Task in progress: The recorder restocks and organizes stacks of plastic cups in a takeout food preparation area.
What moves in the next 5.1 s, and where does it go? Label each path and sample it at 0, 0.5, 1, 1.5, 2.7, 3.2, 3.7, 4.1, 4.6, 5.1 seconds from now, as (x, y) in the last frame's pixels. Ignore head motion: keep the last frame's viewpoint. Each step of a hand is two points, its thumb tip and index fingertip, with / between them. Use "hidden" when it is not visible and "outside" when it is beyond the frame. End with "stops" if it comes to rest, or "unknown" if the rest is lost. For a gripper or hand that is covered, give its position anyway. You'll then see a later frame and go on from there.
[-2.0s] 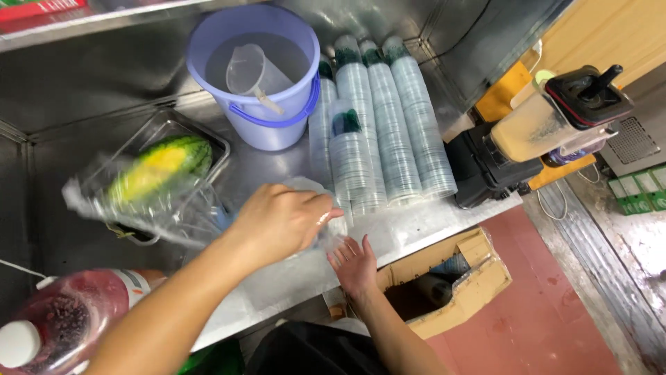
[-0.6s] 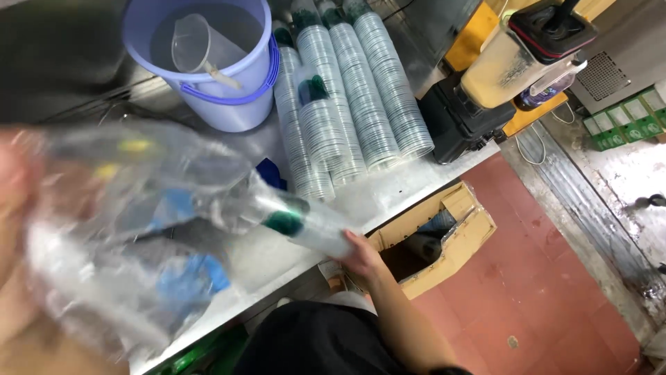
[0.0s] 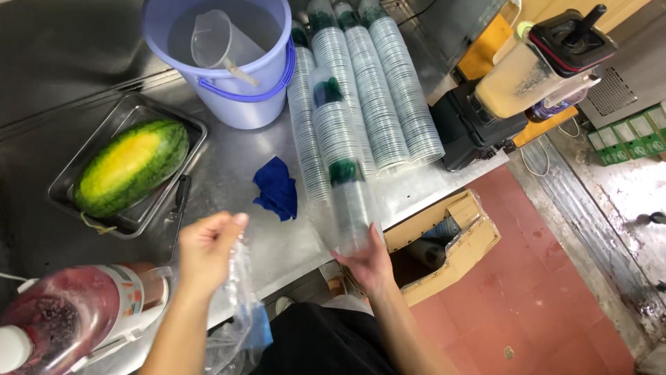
clear plastic cup wrapper: (237, 318) (255, 310) (285, 274) (245, 316) outside outside hidden hidden hidden hidden
short stack of plastic cups: (351, 203) (326, 107) (325, 92) stops
long stack of plastic cups: (304, 127) (304, 127) (304, 127) (304, 127) (304, 127) (304, 127) (304, 127) (319, 119) (295, 97) (301, 105)
long stack of plastic cups: (406, 89) (406, 89) (406, 89) (406, 89) (406, 89) (406, 89) (406, 89) (411, 78) (408, 74) (413, 79)
left hand: (242, 219)/(233, 243) (253, 249)/(247, 272) (279, 207)/(279, 228) (242, 311)/(224, 302) outside outside unknown
right hand: (376, 224)/(360, 222) (346, 118)/(337, 122) (290, 273)/(274, 258) (270, 312)/(248, 300) outside outside (385, 252)/(382, 249) (436, 126)/(429, 126) (414, 140)/(408, 136) (418, 148)/(412, 148)

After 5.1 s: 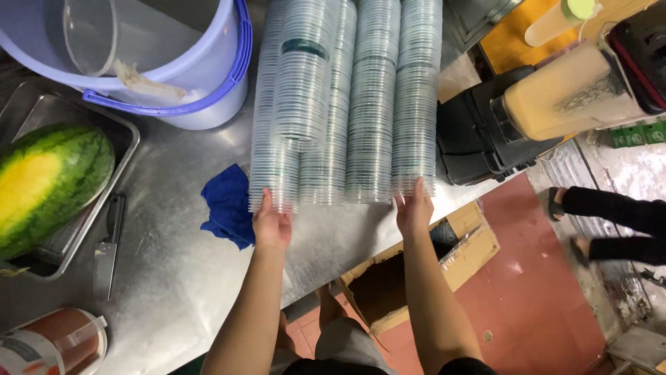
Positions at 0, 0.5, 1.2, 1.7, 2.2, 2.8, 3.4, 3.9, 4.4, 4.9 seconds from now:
long stack of plastic cups: (373, 104) (370, 93) (361, 201) stops
long stack of plastic cups: (416, 99) (403, 205) stops
open cardboard box: (401, 276) (401, 276) (401, 276) (412, 260) (407, 264) (392, 268) (399, 261) (399, 256) (405, 259) (399, 260)
left hand: (263, 196)/(269, 190) (269, 209)/(273, 203) (268, 225)/(272, 220) (348, 307)/(334, 292) (337, 318)/(331, 313) (333, 319)/(327, 313) (332, 306)/(329, 306) (334, 312)/(325, 307) (361, 332)/(352, 311) (355, 322)/(347, 305)
right hand: (414, 184)/(408, 180) (360, 187)/(349, 201) (305, 245)/(309, 254) (351, 304)/(353, 296) (372, 319)/(374, 310) (423, 278)/(420, 261) (410, 255)/(407, 243) (430, 283)/(425, 272) (426, 277)/(435, 252) (409, 242)/(426, 226)

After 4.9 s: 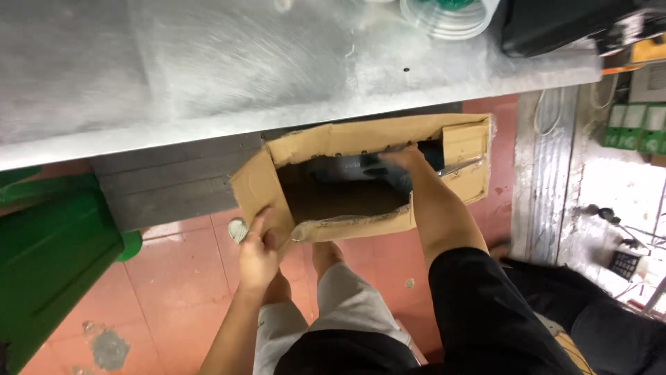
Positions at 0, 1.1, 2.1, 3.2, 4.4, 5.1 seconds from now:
open cardboard box: (359, 179) (398, 186) stops
clear plastic cup wrapper: hidden (316, 369) (31, 107) outside hidden hidden
clear plastic cup wrapper: hidden (44, 260) outside outside stops
left hand: (275, 233)/(269, 206) (238, 301)/(243, 234) outside outside unknown

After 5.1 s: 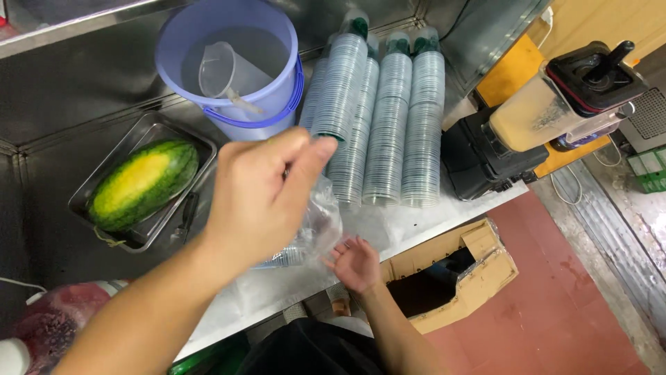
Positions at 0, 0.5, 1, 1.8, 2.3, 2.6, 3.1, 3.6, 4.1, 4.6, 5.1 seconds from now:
short stack of plastic cups: (315, 221) (323, 221) (363, 179) (370, 107) stops
clear plastic cup wrapper: (312, 214) (298, 188) (161, 149) (165, 259) (165, 259) (163, 229) (150, 165) (69, 152) (128, 216) (169, 252) (174, 279)
short stack of plastic cups: (276, 257) (276, 257) (276, 257) (228, 232) (238, 238) (284, 236) (325, 207) (300, 214) (328, 234) (350, 242) (368, 178)
clear plastic cup wrapper: (271, 259) (271, 259) (271, 259) (208, 225) (215, 234) (252, 217) (262, 180) (291, 188) (324, 239) (214, 174) (141, 207)
left hand: (318, 139)/(291, 174) (278, 106)/(253, 155) (170, 193)/(163, 214) (204, 294)/(205, 284) (180, 244)/(175, 253) (227, 215)/(224, 224) (290, 158)/(273, 170) (319, 169)/(289, 177) (343, 171)/(305, 205) (112, 129)/(134, 190) (161, 204)/(171, 247)
right hand: (361, 238)/(344, 237) (361, 244)/(334, 231) (392, 220)/(376, 210) (293, 230)/(296, 235) (266, 250)/(271, 243) (378, 252)/(343, 250) (423, 247)/(401, 239) (354, 231)/(330, 225) (400, 240)/(365, 228) (389, 271)/(374, 259) (392, 209)/(379, 202)

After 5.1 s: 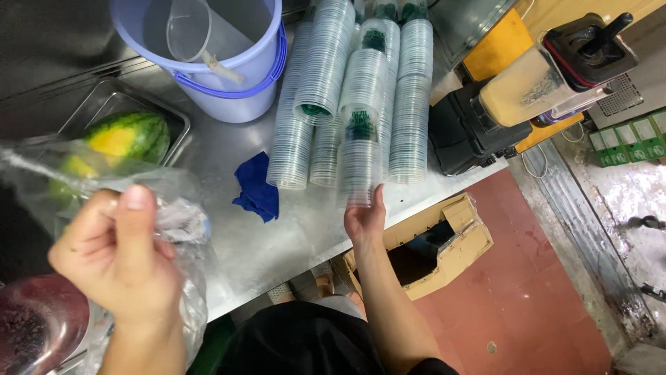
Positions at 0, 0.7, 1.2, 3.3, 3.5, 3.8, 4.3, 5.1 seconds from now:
open cardboard box: (425, 248) (425, 248) (425, 248) (425, 248) (425, 248) (414, 253) (414, 248) (408, 269)
clear plastic cup wrapper: (182, 292) (246, 279) (272, 309) hidden hidden hidden hidden hidden
short stack of plastic cups: (360, 154) (367, 70) (364, 87) stops
clear plastic cup wrapper: (114, 193) (172, 282) (191, 315) hidden hidden hidden hidden hidden
wrapped sleeve of plastic cups: hidden hidden hidden (412, 249) (412, 249) (412, 249) (412, 249) (428, 250)
left hand: (141, 189)/(156, 238) (309, 241)/(300, 261) (330, 215)/(318, 226) unknown
right hand: (383, 186)/(369, 179) (389, 92)/(368, 91) (307, 264)/(300, 235) (323, 371)/(316, 366) (357, 350)/(355, 340) (420, 299)/(414, 278) (435, 293)/(434, 289) (428, 265)/(429, 252)

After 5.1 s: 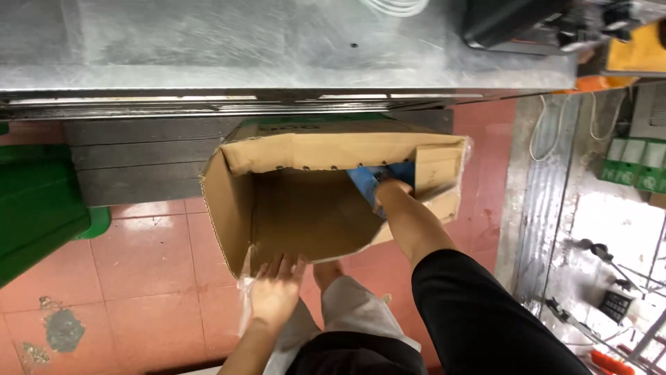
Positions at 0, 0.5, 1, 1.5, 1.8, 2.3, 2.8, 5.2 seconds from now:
open cardboard box: (328, 198) (339, 187) (331, 172) stops
wrapped sleeve of plastic cups: (369, 185) (354, 184) (312, 209) (280, 196) (279, 192) (195, 242) outside outside
wrapped sleeve of plastic cups: (402, 172) (400, 170) (399, 169) (398, 167) (389, 163) (325, 213) hidden hidden
left hand: (294, 272)/(299, 253) (295, 260)/(304, 243) (338, 223)/(294, 188) (274, 205)/(259, 186) (285, 200)/(256, 181) (250, 272)/(136, 249) outside unknown
right hand: (358, 205)/(370, 188) (370, 209)/(384, 187) (362, 162)/(351, 150) (382, 176)/(386, 171) (405, 177)/(409, 166) (369, 230)/(342, 187) unknown

